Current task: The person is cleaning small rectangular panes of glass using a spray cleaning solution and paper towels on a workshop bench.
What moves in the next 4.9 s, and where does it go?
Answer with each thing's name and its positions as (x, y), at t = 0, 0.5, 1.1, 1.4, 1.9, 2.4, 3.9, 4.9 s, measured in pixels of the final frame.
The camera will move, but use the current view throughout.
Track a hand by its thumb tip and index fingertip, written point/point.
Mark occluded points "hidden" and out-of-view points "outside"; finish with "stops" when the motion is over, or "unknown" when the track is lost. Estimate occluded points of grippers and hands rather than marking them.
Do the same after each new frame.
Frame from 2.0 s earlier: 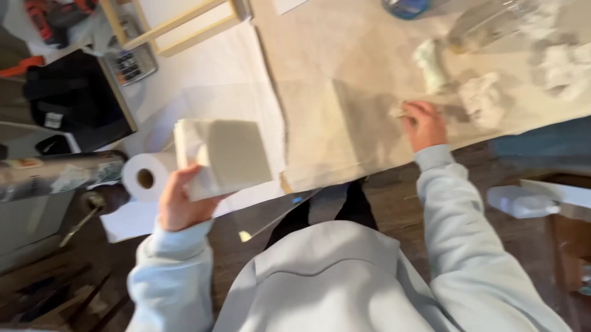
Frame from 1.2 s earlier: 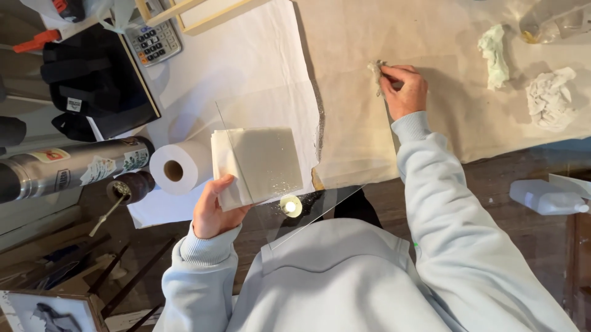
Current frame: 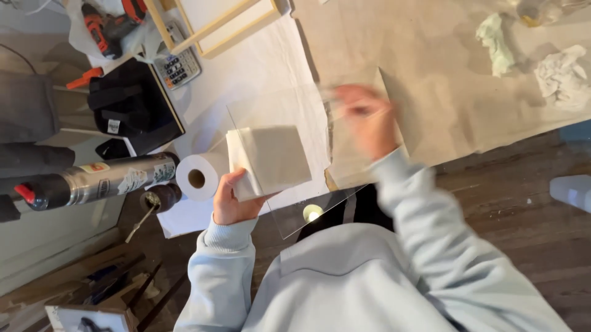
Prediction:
folded paper towel: (268, 160) (269, 159) (268, 157) (262, 158) (266, 157) (267, 156) (255, 155) (266, 161)
small crumpled paper towel: (328, 96) (316, 113) (396, 107) (277, 161) (396, 124) (267, 229) (221, 201) (370, 73)
left hand: (238, 172)/(253, 148) (239, 171)/(252, 148) (237, 169)/(253, 143) (236, 170)/(256, 148) (236, 164)/(255, 144) (236, 168)/(256, 143) (221, 169)/(238, 172) (236, 175)/(249, 156)
right hand: (340, 108)/(340, 105) (324, 120)/(318, 107) (402, 113)/(401, 106) (291, 181)/(277, 167) (403, 132)/(402, 122) (288, 240)/(279, 232) (251, 217)/(233, 205) (376, 85)/(371, 75)

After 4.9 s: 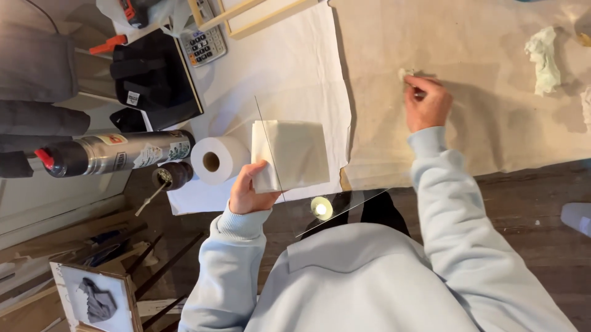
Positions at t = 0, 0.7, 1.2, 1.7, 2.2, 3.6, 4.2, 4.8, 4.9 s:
clear glass pane: (344, 148) (341, 148) (337, 140) (334, 150) (337, 144) (351, 146) (350, 144) (335, 149) (331, 146)
folded paper towel: (289, 155) (285, 150) (276, 152) (280, 155) (287, 152) (295, 151) (294, 151) (276, 144) (280, 148)
small crumpled paper towel: (405, 76) (411, 169) (474, 119) stops
large crumpled white paper towel: (586, 106) (586, 106) (586, 106) (524, 106) (398, 73) (414, 82) (355, 97) (273, 170) (244, 199)
left hand: (258, 166)/(272, 148) (255, 161)/(270, 139) (250, 160)/(268, 134) (251, 165)/(266, 148) (255, 157)/(270, 152) (263, 163)/(279, 139) (261, 159)/(279, 136) (240, 165)/(260, 148) (257, 179)/(249, 157)
right hand: (410, 89)/(405, 78) (424, 174)/(424, 158) (511, 125)/(538, 114) (522, 113)/(532, 98) (398, 88)/(397, 75) (412, 92)/(406, 80) (370, 104)/(363, 92) (283, 179)/(275, 165) (263, 208)/(244, 200)

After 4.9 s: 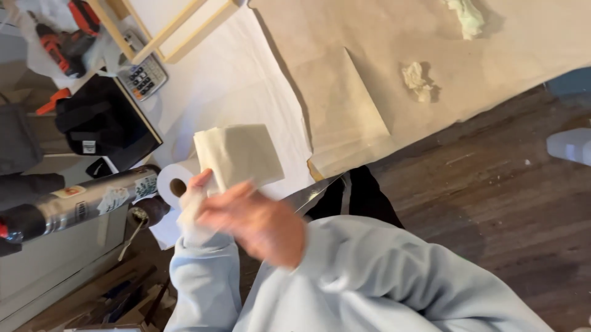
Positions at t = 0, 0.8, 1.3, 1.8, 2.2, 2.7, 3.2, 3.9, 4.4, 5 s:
clear glass pane: (288, 143) (291, 143) (293, 140) (294, 143) (296, 141) (290, 138) (289, 136) (289, 132) (299, 135) (296, 133)
large crumpled white paper towel: (194, 217) (382, 132) (386, 138) (380, 166) (392, 123) (376, 118) (373, 116) (242, 102) (277, 84) (307, 75)
left hand: (221, 193)/(210, 173) (203, 175)/(218, 146) (204, 172)/(221, 148) (206, 172)/(220, 145) (208, 173)/(222, 144) (207, 170)/(219, 144) (208, 174)/(219, 150) (214, 171)/(223, 153) (220, 168)/(236, 156) (218, 169)/(233, 157)
right hand: (223, 220)/(199, 217) (382, 140)/(379, 133) (387, 143)/(384, 133) (389, 165)/(392, 151) (385, 119)/(396, 112) (377, 123)/(375, 118) (377, 118)/(373, 110) (256, 117)/(245, 110) (289, 91)/(282, 81) (318, 77)/(314, 71)

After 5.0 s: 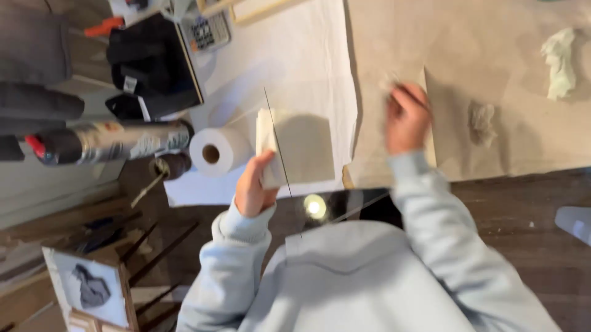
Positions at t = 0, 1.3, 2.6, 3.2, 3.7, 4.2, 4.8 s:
clear glass pane: (353, 143) (360, 148) (353, 154) (356, 148) (370, 149) (361, 141) (355, 144)
folded paper towel: (295, 148) (297, 147) (284, 156) (285, 156) (299, 153) (295, 148) (289, 148)
large crumpled white paper towel: (389, 88) (407, 122) (385, 155) (368, 178) (340, 172) (413, 164) (402, 124)
left hand: (264, 156)/(280, 148) (270, 152)/(284, 136) (265, 163)/(278, 139) (260, 165)/(273, 136) (270, 164)/(285, 128) (264, 157)/(282, 123) (263, 161)/(272, 129)
right hand: (398, 93)/(396, 86) (410, 135)/(417, 126) (390, 158)/(389, 156) (393, 186)/(386, 188) (371, 177)/(362, 167) (432, 158)/(426, 155) (435, 125)/(429, 117)

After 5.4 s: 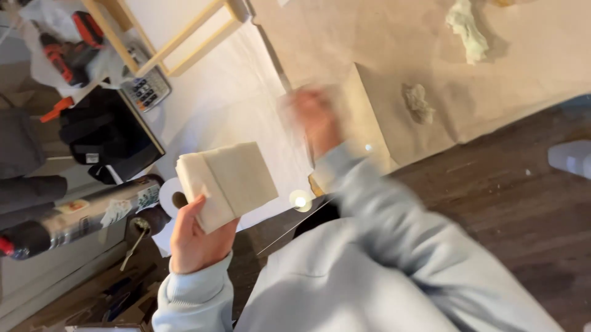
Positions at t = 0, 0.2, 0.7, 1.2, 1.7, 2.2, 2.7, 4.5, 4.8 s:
clear glass pane: (291, 161) (305, 156) (300, 159) (302, 162) (293, 168) (307, 187) (304, 177) (315, 177) (295, 174)
folded paper towel: (227, 184) (236, 178) (235, 179) (235, 183) (229, 188) (241, 207) (241, 192) (247, 200) (238, 193)
large crumpled white paper towel: (288, 113) (246, 121) (306, 127) (374, 107) (422, 64) stops
blue cleaner spray bottle: hidden hidden hidden outside outside (512, 1) (464, 272) outside (442, 2)
left hand: (202, 204)/(203, 170) (216, 196)/(216, 161) (209, 196)/(225, 166) (205, 200)/(222, 170) (196, 206)/(213, 174) (208, 233)/(222, 197) (208, 210)/(219, 195) (216, 223)/(223, 190) (206, 210)/(211, 187)
right hand: (306, 105)/(304, 97) (254, 132)/(256, 112) (314, 136)/(309, 128) (390, 109)/(385, 101) (485, 24)/outside outside (444, 203)/(431, 191) outside unknown

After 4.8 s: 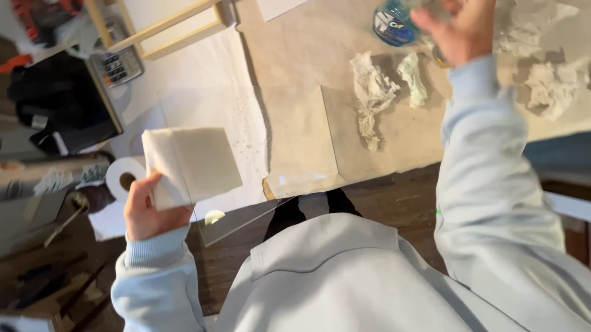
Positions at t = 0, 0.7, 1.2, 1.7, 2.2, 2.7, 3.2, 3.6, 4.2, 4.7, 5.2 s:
clear glass pane: (251, 155) (244, 148) (246, 143) (247, 149) (248, 151) (253, 146) (249, 144) (254, 144) (254, 141) (253, 139) (259, 141)
folded paper towel: (191, 166) (187, 153) (194, 156) (196, 159) (195, 160) (197, 157) (189, 149) (194, 154) (189, 150) (189, 146) (197, 149)
crumpled greenish paper towel: (412, 79) (339, 91) (328, 86) (258, 85) (290, 97) (284, 120) (338, 126) (271, 149) (349, 152) (168, 211) (314, 129)
left hand: (155, 176)/(164, 156) (154, 163)/(167, 143) (158, 167)/(174, 149) (164, 172)/(179, 149) (160, 171)/(178, 149) (160, 168)/(179, 148) (153, 165)/(171, 140) (158, 165)/(176, 143) (154, 162)/(172, 137) (150, 158)/(167, 135) (158, 159)/(176, 138)

